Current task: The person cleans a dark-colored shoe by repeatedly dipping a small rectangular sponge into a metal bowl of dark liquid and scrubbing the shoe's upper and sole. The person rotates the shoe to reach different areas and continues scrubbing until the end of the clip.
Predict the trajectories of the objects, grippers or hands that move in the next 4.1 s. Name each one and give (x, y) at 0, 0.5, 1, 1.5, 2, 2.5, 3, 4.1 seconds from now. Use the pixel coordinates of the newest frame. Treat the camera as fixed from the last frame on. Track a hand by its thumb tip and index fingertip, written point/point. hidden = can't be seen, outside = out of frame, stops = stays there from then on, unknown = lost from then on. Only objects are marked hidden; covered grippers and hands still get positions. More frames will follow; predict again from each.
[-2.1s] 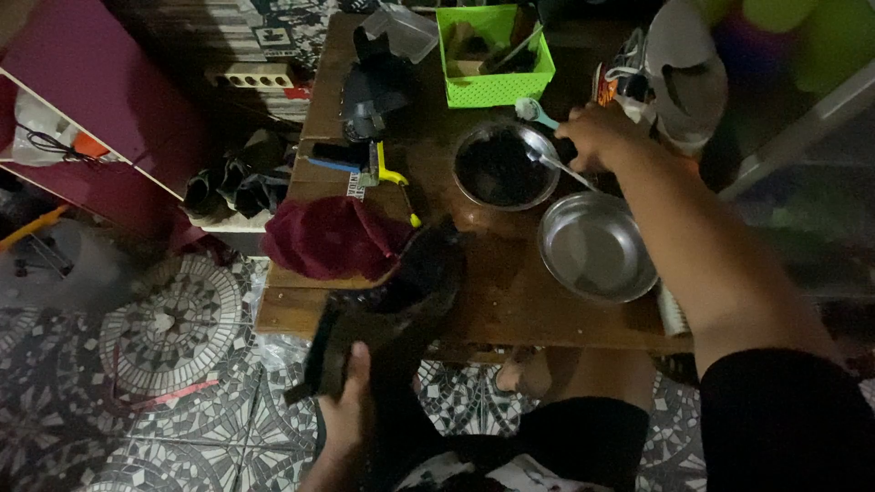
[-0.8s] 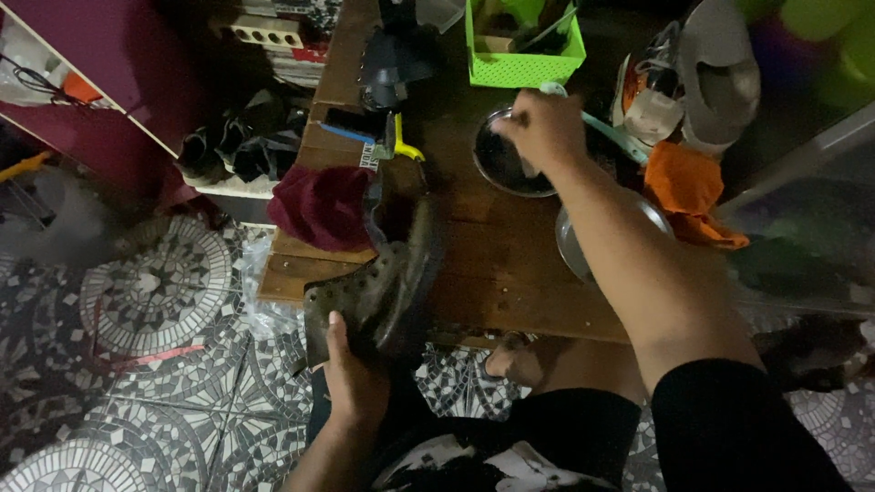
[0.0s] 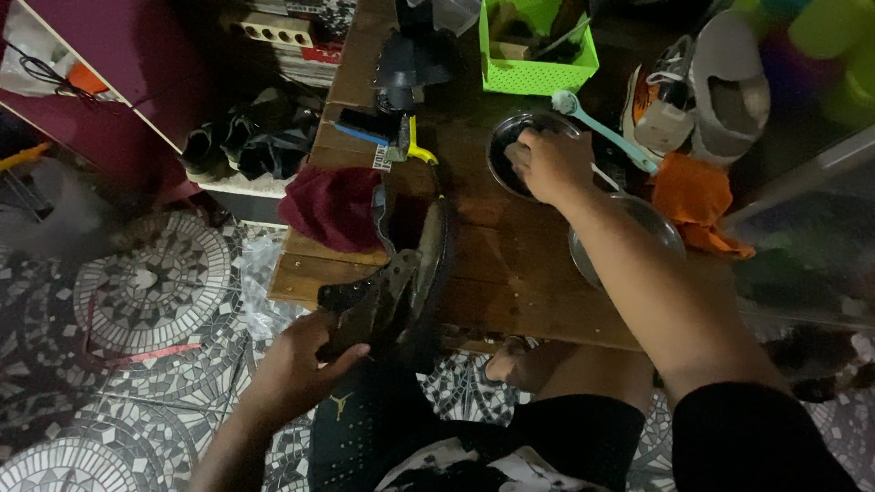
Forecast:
dark olive leather boot: (396, 290) (407, 300) (424, 303) (435, 279) (431, 277) (434, 279) (419, 267) (426, 289)
small rectangular wooden scrub brush: (520, 156) (517, 157) (517, 159) (537, 133) (552, 127) (529, 157) (436, 302) (446, 253)
left hand: (362, 349)/(336, 351) (369, 323)/(382, 312) (382, 324)/(388, 329) (392, 287)/(412, 287) (404, 313)/(419, 308) (384, 282)/(410, 281) stops
right hand: (528, 169)/(521, 145) (533, 159)/(521, 140) (536, 163)/(520, 146) (527, 126)/(541, 120) (558, 119)/(566, 123) (537, 167)/(546, 127) (438, 338)/(428, 319) (436, 268)/(435, 257)

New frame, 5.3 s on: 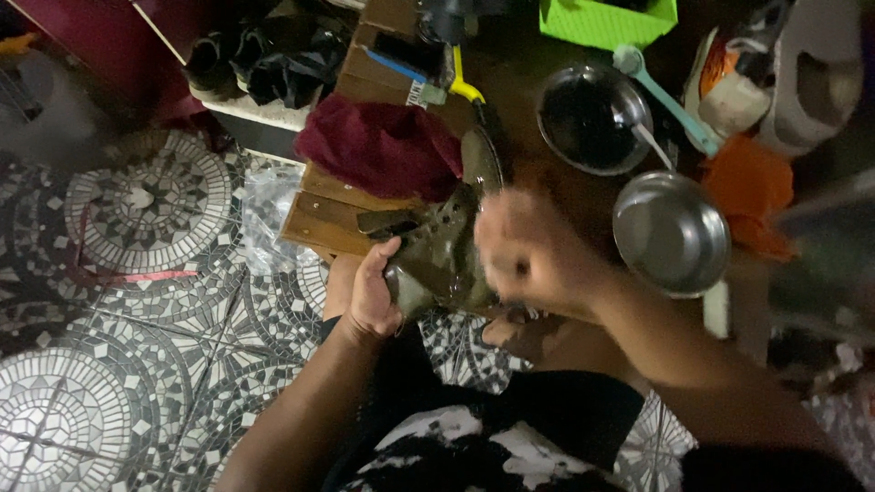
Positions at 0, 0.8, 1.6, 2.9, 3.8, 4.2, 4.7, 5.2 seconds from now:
dark olive leather boot: (451, 239) (477, 213) (459, 240) (452, 225) (453, 255) (480, 212) (482, 229) (485, 216)
small rectangular wooden scrub brush: (500, 257) (428, 292) (593, 105) (474, 248) (488, 223) (462, 297) (447, 328) (458, 322)
left hand: (397, 244)/(425, 243) (405, 244)/(441, 245) (386, 230)/(428, 224) (402, 205)/(468, 217) (388, 219)/(476, 209) (404, 205)/(469, 212) (405, 194)/(476, 217) (406, 202)/(469, 208)
right hand: (482, 269)/(487, 256) (400, 321)/(400, 271) (596, 84)/(599, 97) (448, 252)/(471, 226) (458, 223)/(488, 204) (435, 321)/(449, 284) (417, 353)/(432, 312) (431, 342)/(441, 304)

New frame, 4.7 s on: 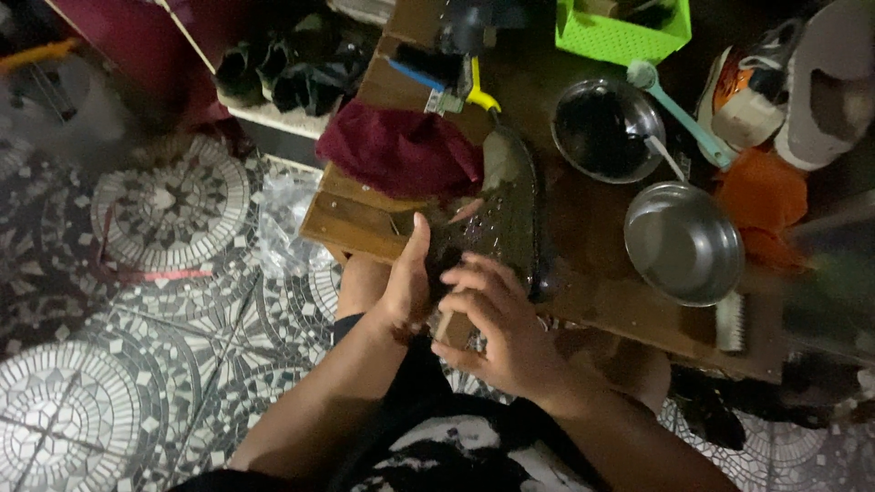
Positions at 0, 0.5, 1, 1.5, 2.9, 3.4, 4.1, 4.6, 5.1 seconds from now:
dark olive leather boot: (492, 230) (495, 219) (495, 207) (476, 242) (463, 245) (470, 241) (467, 241) (464, 244) (463, 254)
small rectangular wooden scrub brush: (455, 324) (466, 319) (466, 290) (610, 125) (508, 254) (490, 155) (485, 148) (521, 251) (515, 234)
left hand: (419, 194)/(486, 219) (418, 202)/(480, 211) (417, 199)/(469, 213) (429, 238)/(458, 231) (416, 231)/(440, 233) (409, 237)/(437, 240) (411, 235)/(457, 209) (419, 234)/(467, 216) (420, 234)/(468, 217)
right hand: (425, 347)/(441, 307) (439, 338)/(450, 301) (446, 297)/(457, 276) (584, 133)/(600, 107) (498, 290)/(491, 250) (481, 185)/(480, 151) (473, 171)/(470, 135) (509, 273)/(504, 240) (502, 254)/(498, 220)

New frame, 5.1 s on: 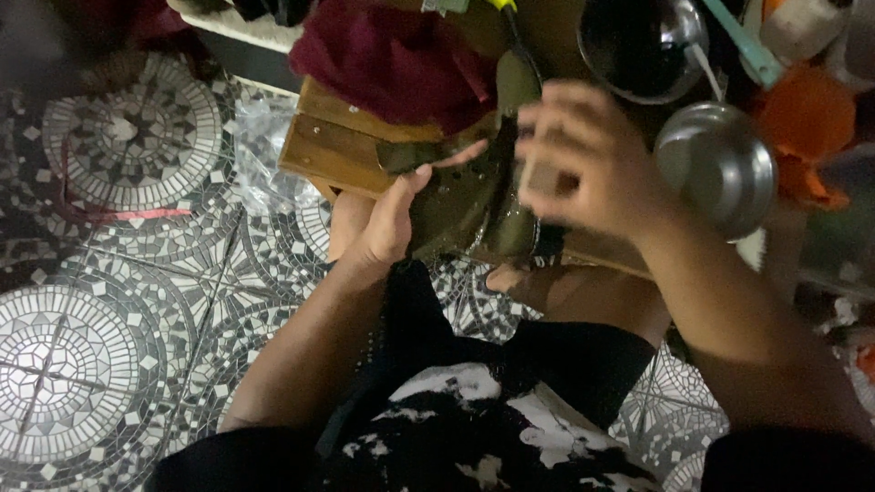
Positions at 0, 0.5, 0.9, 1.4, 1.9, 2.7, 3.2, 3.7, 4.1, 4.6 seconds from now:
dark olive leather boot: (479, 191) (497, 196) (485, 180) (493, 186) (477, 182) (469, 188) (471, 188) (480, 183) (473, 178) (480, 183)
small rectangular wooden scrub brush: (540, 167) (532, 79) (539, 244) (516, 53) (536, 219) (520, 176) (532, 163) (507, 51) (542, 222) (558, 80)
left hand: (429, 167)/(484, 146) (432, 169)/(489, 149) (434, 175)/(484, 145) (421, 166)/(480, 145) (424, 173)/(475, 142) (421, 173)/(473, 142) (410, 162)/(465, 142) (406, 159)/(461, 141) (405, 161)/(460, 132) (408, 160)/(464, 138)
right hand: (522, 192)/(521, 150) (515, 104)/(512, 61) (526, 285)/(506, 247) (503, 78)/(489, 35) (518, 253)/(503, 206) (502, 216)/(489, 169) (517, 191)/(505, 149) (493, 77)/(479, 35) (524, 249)/(515, 208) (541, 100)/(529, 61)

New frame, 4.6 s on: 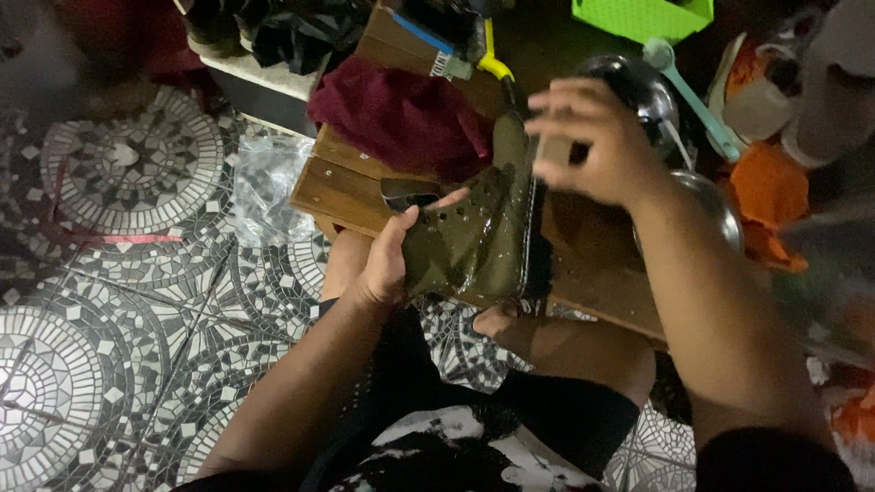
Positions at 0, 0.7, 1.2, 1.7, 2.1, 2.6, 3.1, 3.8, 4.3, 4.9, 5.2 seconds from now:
dark olive leather boot: (481, 232) (481, 232) (475, 231) (481, 233) (478, 226) (494, 202) (483, 238) (560, 247) (588, 281) (524, 270) (516, 267)
small rectangular wooden scrub brush: (554, 148) (552, 227) (528, 286) (516, 132) (493, 311) (448, 269) (568, 235) (751, 237) (766, 247) (685, 167) (624, 102)
left hand: (417, 207)/(467, 191) (421, 211)/(469, 186) (421, 213)/(470, 188) (417, 204)/(470, 192) (418, 211)/(466, 185) (417, 196)/(462, 192) (421, 207)/(459, 180) (572, 249)/(527, 239) (654, 191)/(600, 226) (465, 196)/(492, 216) (438, 205)/(478, 198)
right hand: (539, 163)/(529, 129) (536, 251)/(529, 214) (520, 312)/(496, 284) (502, 152)/(500, 126) (480, 340)/(467, 318) (428, 275)/(440, 244) (544, 231)/(563, 211) (794, 241)/(766, 214) (810, 257)/(771, 225) (706, 161)/(681, 151) (597, 110)/(627, 87)

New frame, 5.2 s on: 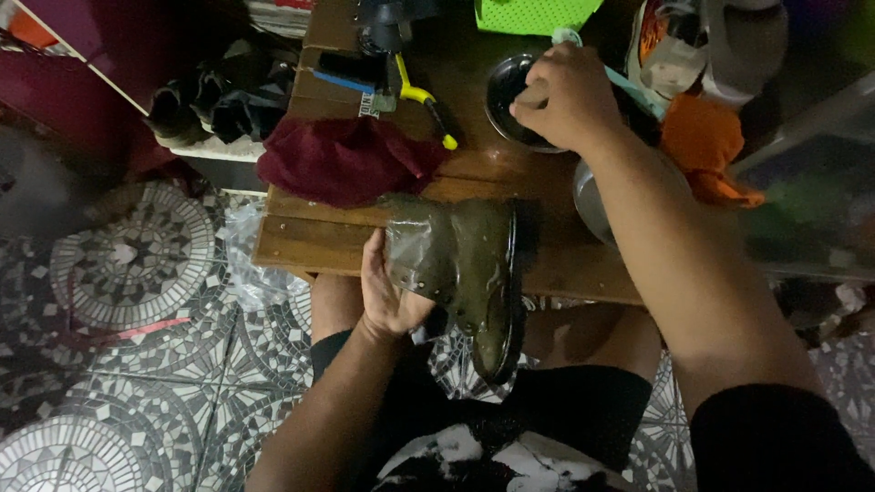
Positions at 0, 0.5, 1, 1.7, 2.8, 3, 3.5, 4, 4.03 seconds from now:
dark olive leather boot: (468, 271) (481, 281) (458, 235) (459, 227) (448, 223) (457, 232) (461, 235) stops
small rectangular wooden scrub brush: (533, 96) (525, 110) (543, 86) (493, 202) (481, 270) (488, 214) (481, 205) (487, 210) (493, 196)
left hand: (381, 231)/(415, 216) (382, 237)/(479, 230) (372, 193)/(444, 182) (431, 194)/(450, 207) (437, 186)/(447, 209) (434, 188)/(443, 204) (427, 198)/(435, 194) (431, 193)/(445, 204) (431, 193)/(444, 204)
right hand: (511, 109)/(532, 82) (520, 128)/(514, 94) (526, 94)/(534, 69) (477, 216)/(485, 188) (458, 296)/(462, 264) (470, 222)/(466, 200) (466, 225)/(460, 192) (471, 222)/(468, 197) (473, 217)/(473, 189)

